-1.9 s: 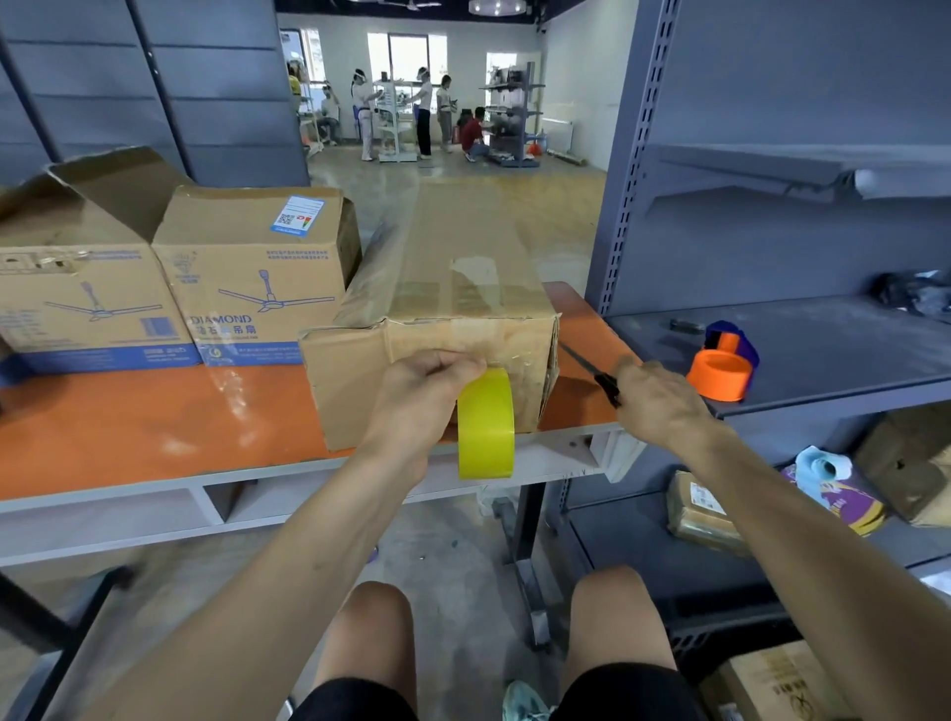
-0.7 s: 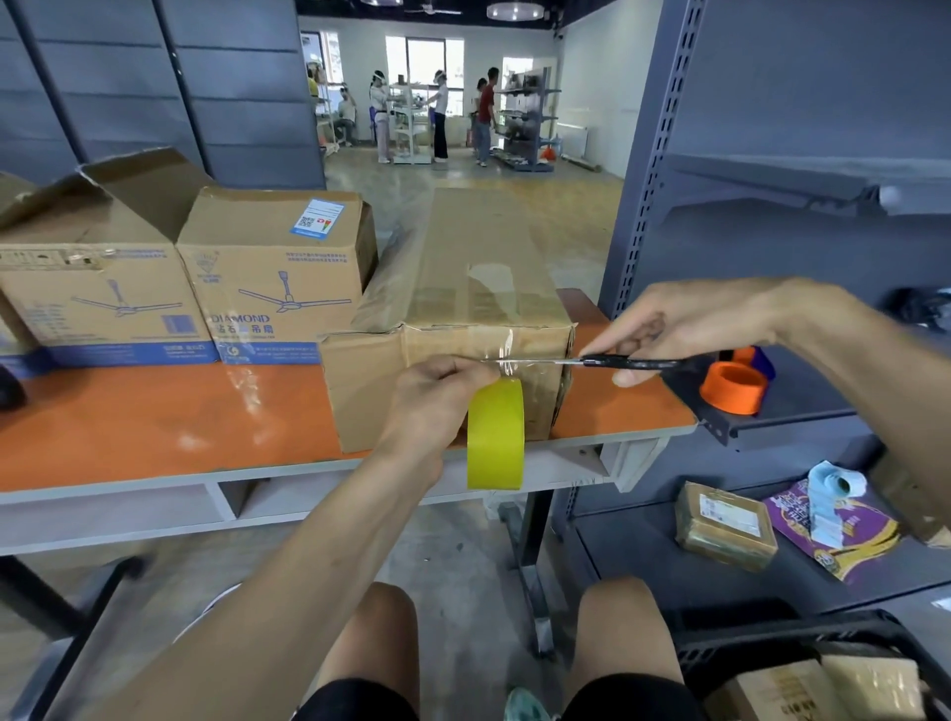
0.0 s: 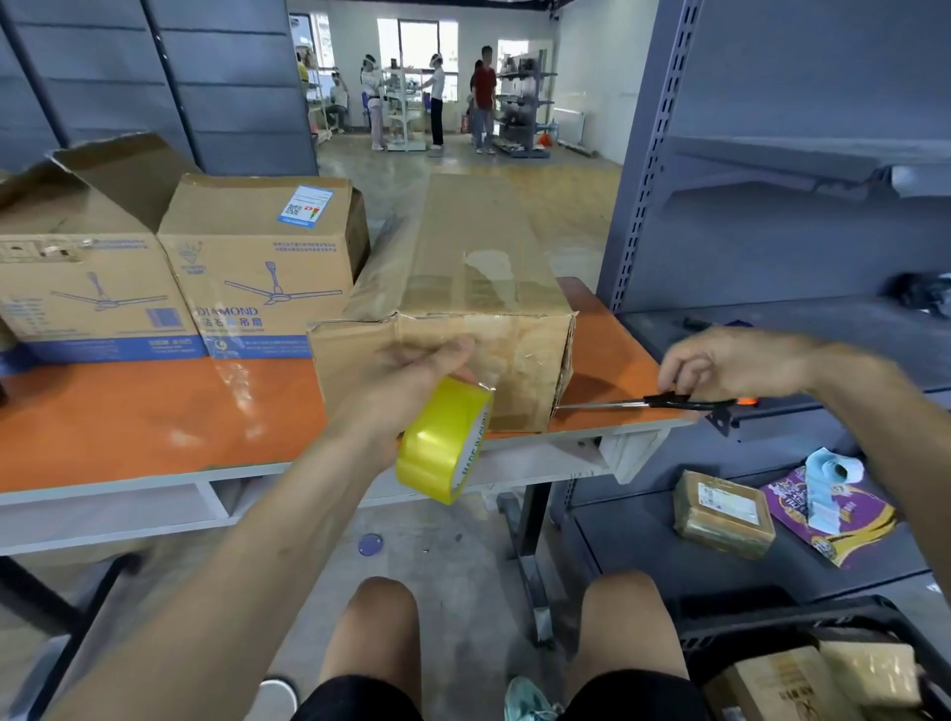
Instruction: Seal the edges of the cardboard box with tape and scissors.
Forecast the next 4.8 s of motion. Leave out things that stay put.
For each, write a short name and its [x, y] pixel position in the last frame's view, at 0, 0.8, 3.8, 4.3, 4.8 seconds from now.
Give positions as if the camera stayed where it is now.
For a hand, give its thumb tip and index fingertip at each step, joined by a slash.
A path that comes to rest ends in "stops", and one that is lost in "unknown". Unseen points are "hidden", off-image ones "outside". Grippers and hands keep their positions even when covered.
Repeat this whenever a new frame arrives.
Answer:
long plain cardboard box: [468, 302] [468, 302] [468, 302] [468, 302] [468, 255]
yellow tape roll: [444, 440] [460, 461] [481, 445] [464, 450] [437, 432]
black-handled scissors: [654, 401] hidden [620, 388] stops
left hand: [472, 336]/[476, 378] [484, 340]/[494, 399] unknown
right hand: [698, 398]/[669, 395] [473, 286]/[465, 272] [536, 394]/[530, 410] [516, 397]/[505, 413] [501, 390]/[460, 395]

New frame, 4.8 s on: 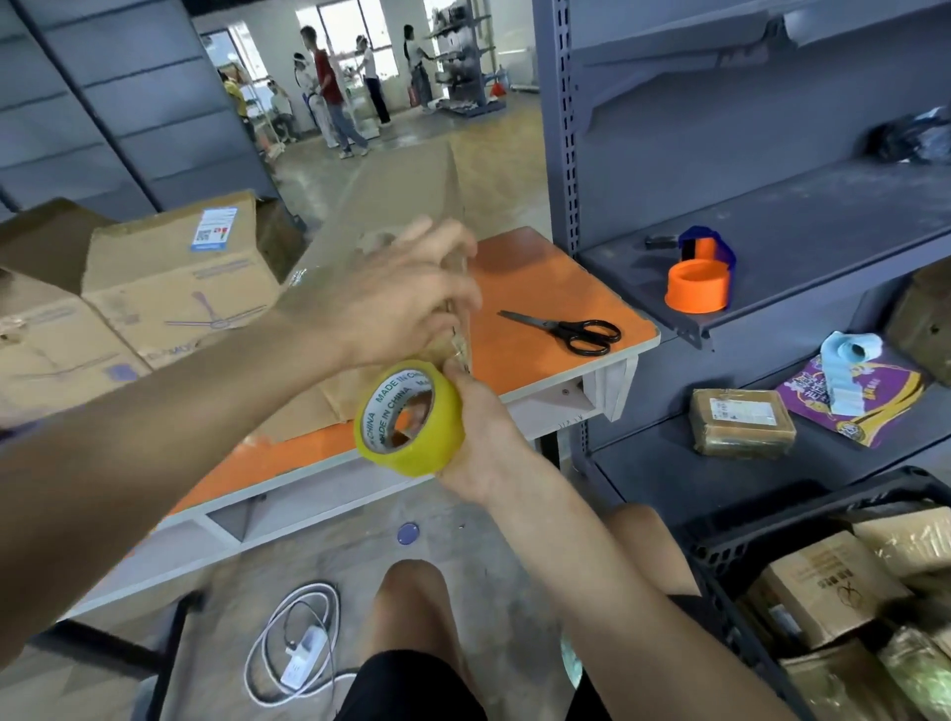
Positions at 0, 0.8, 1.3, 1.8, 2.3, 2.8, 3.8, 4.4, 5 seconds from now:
long plain cardboard box: [371, 238] [365, 289] stops
yellow tape roll: [409, 418] [417, 435] [423, 424] [430, 405] [425, 400] [435, 436] [478, 426] stops
black-handled scissors: [565, 330] [553, 326] [570, 327] [558, 587] stops
left hand: [456, 323]/[468, 318] [437, 373]/[420, 354] [432, 382]/[408, 361] [429, 378]/[407, 353] [435, 378]/[395, 352] [500, 447]/[423, 367] [577, 543]/[580, 522] [579, 604]/[570, 597] [565, 605]/[550, 606]
right hand: [443, 363]/[401, 379] [587, 344]/[575, 322] [585, 343]/[585, 335] [570, 400]/[548, 404] [571, 453]/[548, 457] [518, 462]/[497, 459] [605, 523]/[587, 509] [657, 599]/[636, 580] [633, 624]/[621, 611]

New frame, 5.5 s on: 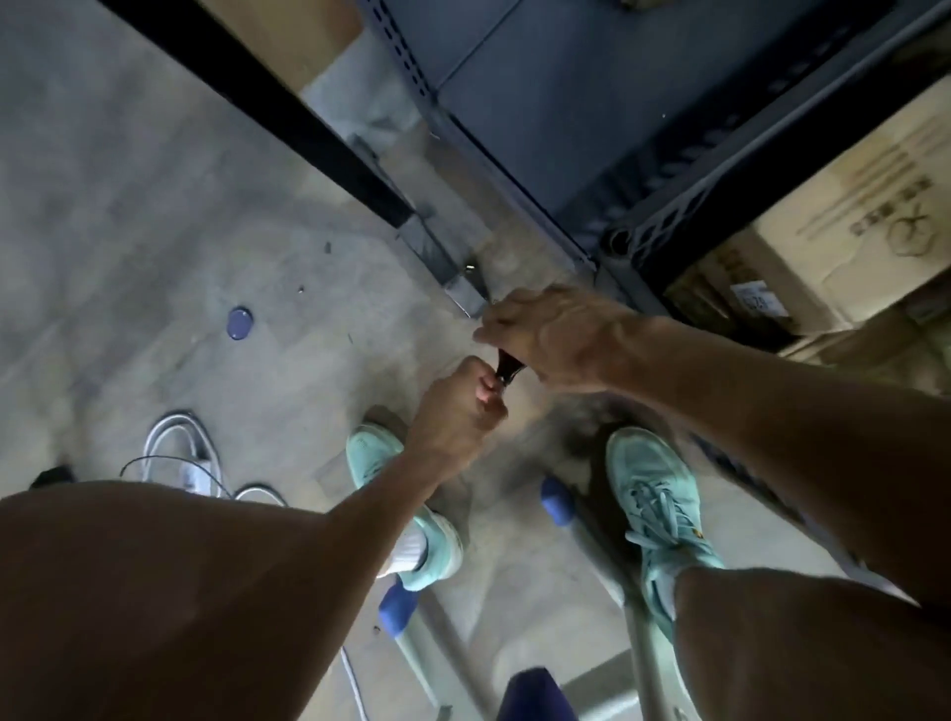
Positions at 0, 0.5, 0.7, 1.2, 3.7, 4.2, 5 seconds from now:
black-handled scissors: [507, 369] [307, 516] hidden hidden hidden hidden hidden
left hand: [499, 406]/[494, 391] [248, 529]/[269, 461] outside unknown
right hand: [529, 356]/[473, 326] [336, 504]/[294, 426] unknown

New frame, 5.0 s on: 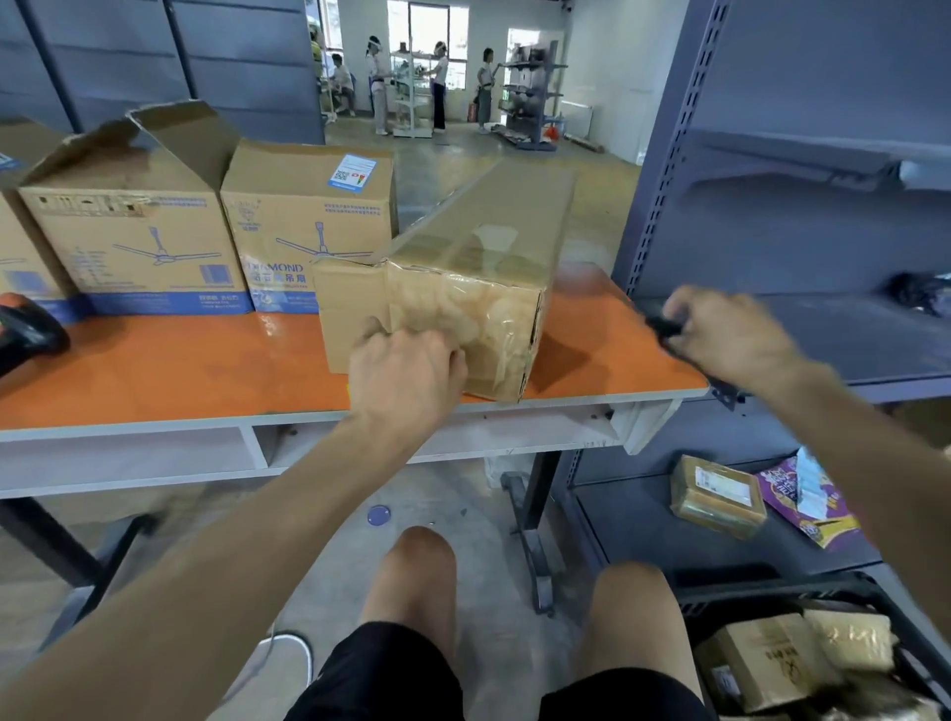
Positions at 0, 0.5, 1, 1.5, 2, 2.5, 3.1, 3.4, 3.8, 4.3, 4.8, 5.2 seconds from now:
long plain cardboard box: [473, 271] [473, 271] [482, 273] [490, 281] [487, 280] [487, 263] [473, 227] [473, 227] [473, 227] [473, 227] [477, 222] [573, 231]
yellow tape roll: [389, 355] [405, 336] [407, 363] [413, 375] [413, 373] [430, 368] [428, 367] [420, 371] [425, 369] [430, 364] [421, 358] [512, 279]
black-handled scissors: [661, 327] [561, 333] [587, 355] stops
left hand: [452, 341]/[438, 352] [420, 326]/[416, 332] [423, 311]/[424, 318] [441, 311]/[437, 329] [447, 320]/[442, 333] [451, 326]/[443, 341] [446, 336]/[440, 344] [435, 331]/[429, 346] [443, 337]/[435, 353] [447, 343]/[438, 359] [453, 297]/[452, 310] [602, 216]/[593, 231]
right hand: [663, 348]/[666, 332] [568, 377]/[567, 358] [501, 361]/[543, 373] [548, 391]/[543, 393] [516, 363]/[518, 337] [542, 326]/[565, 334] [480, 310]/[460, 248] [556, 321]/[518, 254] [528, 324]/[501, 251] [526, 411]/[566, 337] [539, 254]/[542, 231] [559, 309]/[613, 271]

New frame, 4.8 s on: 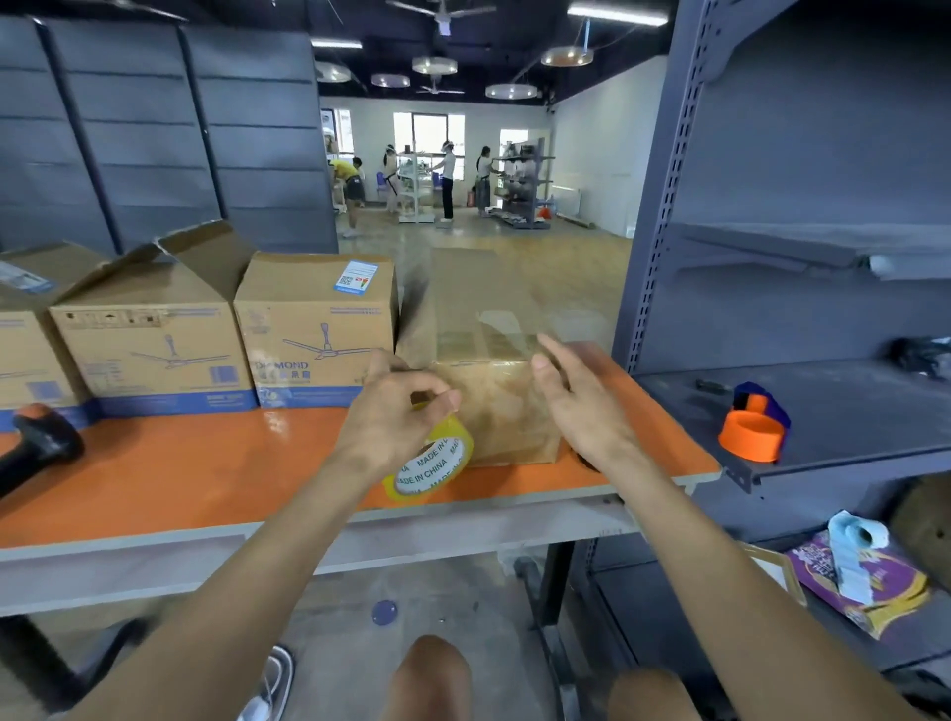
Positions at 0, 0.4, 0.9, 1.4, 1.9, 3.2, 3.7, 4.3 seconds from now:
long plain cardboard box: [478, 345] [565, 366] [524, 340] [495, 330] [501, 165] [569, 432] [554, 411] [533, 386]
yellow tape roll: [428, 459] [514, 387] [486, 470] [416, 427] [404, 300] [383, 465] [429, 562] [335, 565]
left hand: [458, 396]/[458, 411] [595, 328]/[588, 341] [528, 430]/[502, 445] [449, 392]/[424, 418] [437, 233]/[420, 265] [438, 401]/[439, 425] [468, 470]/[468, 498] [371, 473]/[378, 495]
right hand: [539, 354]/[540, 330] [562, 407]/[611, 366] [606, 380]/[521, 302] [544, 332]/[550, 284] [505, 148]/[533, 86] [560, 338]/[568, 351] [637, 386]/[584, 331] [411, 403]/[418, 385]

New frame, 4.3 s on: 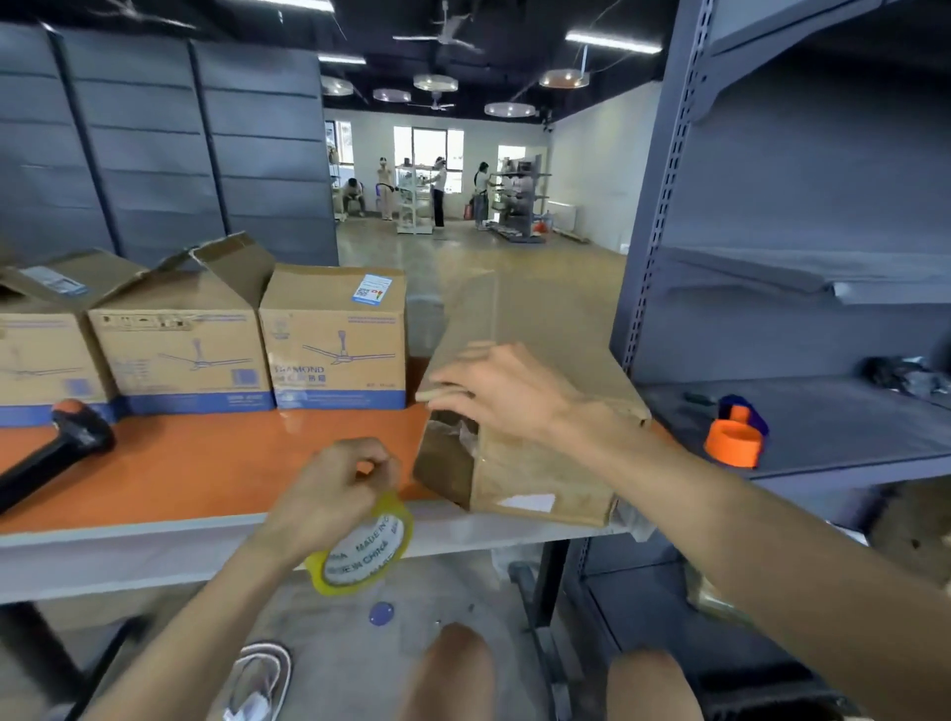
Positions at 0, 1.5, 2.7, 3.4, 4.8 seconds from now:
long plain cardboard box: [538, 389] [517, 374] stops
yellow tape roll: [360, 546] [483, 467] [470, 462] [455, 455] [458, 505]
left hand: [391, 465]/[398, 485] [479, 401]/[491, 411] [453, 339]/[456, 333] [471, 347]/[472, 343] [480, 400]/[499, 368]
right hand: [430, 403]/[434, 387] [579, 401]/[586, 382] [468, 431]/[492, 399] [445, 415]/[459, 399] [454, 469]/[476, 451]

